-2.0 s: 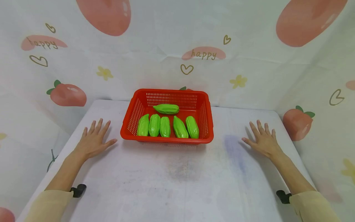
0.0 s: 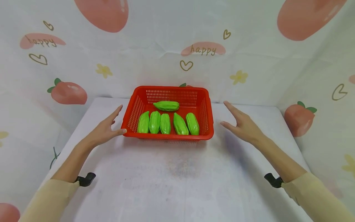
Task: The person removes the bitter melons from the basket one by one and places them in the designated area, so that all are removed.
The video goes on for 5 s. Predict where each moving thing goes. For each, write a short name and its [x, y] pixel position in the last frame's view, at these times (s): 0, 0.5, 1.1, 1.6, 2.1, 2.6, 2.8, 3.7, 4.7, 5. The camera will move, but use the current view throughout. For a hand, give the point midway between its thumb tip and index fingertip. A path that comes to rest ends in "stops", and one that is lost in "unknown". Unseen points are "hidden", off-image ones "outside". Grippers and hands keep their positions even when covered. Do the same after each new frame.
green bitter melon: [192, 124] [192, 124] [192, 124] [192, 124] [192, 124] [192, 124] [191, 124] [188, 124] [187, 116] [190, 112]
left hand: [122, 118] [130, 114] stops
right hand: [222, 113] [208, 112] [196, 113] [188, 114] [186, 113] [183, 115] [183, 117] [182, 118] [183, 110] [186, 106]

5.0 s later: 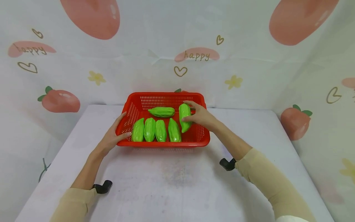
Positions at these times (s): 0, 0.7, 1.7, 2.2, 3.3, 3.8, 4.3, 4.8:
green bitter melon: [185, 117] [199, 112] [217, 110] [222, 111] [220, 117] [220, 116] [219, 117] [213, 116]
right hand: [181, 111] [197, 105] [216, 103] [221, 105] [219, 111] [220, 110] [221, 110] [224, 107]

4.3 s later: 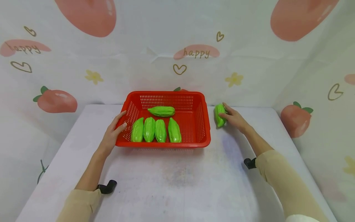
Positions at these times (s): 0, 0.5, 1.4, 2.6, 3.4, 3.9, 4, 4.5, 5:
right hand: [221, 108] [224, 106] [224, 102] [204, 110] [185, 118] [178, 119] [177, 120] [172, 124] [169, 127]

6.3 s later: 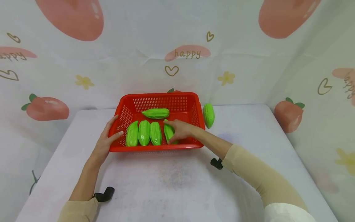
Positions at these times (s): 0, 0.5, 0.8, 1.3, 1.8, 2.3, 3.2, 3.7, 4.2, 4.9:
green bitter melon: [170, 133] [169, 130] [169, 125] [171, 120] [177, 114] [186, 109] [201, 104] [210, 104] [216, 105] [221, 110]
right hand: [163, 133] [161, 128] [161, 123] [164, 118] [170, 111] [179, 106] [196, 101] [206, 101] [212, 102] [219, 107]

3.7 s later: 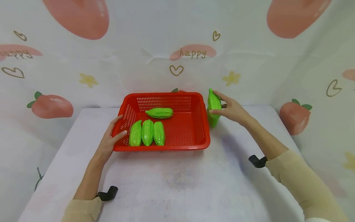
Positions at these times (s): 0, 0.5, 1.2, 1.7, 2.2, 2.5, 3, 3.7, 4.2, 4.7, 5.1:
green bitter melon: [215, 104] [221, 106] [226, 111] [226, 115] stops
right hand: [210, 101] [217, 103] [224, 107] [223, 112] [222, 113] [221, 113] [222, 112] [225, 109] [223, 105] [216, 103] [207, 105]

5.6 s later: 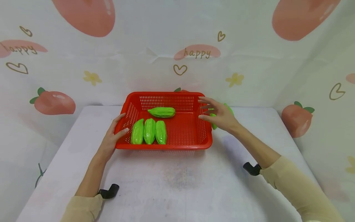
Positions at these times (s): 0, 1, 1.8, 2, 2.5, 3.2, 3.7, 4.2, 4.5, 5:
green bitter melon: [161, 132] [161, 132] [161, 132] [161, 132] [161, 132] [161, 133] [161, 132] [162, 129] [162, 126] [166, 122]
right hand: [198, 108] [174, 115] [161, 121] [159, 123] [157, 126] [154, 128] [155, 130] [156, 125] [156, 123] [161, 118]

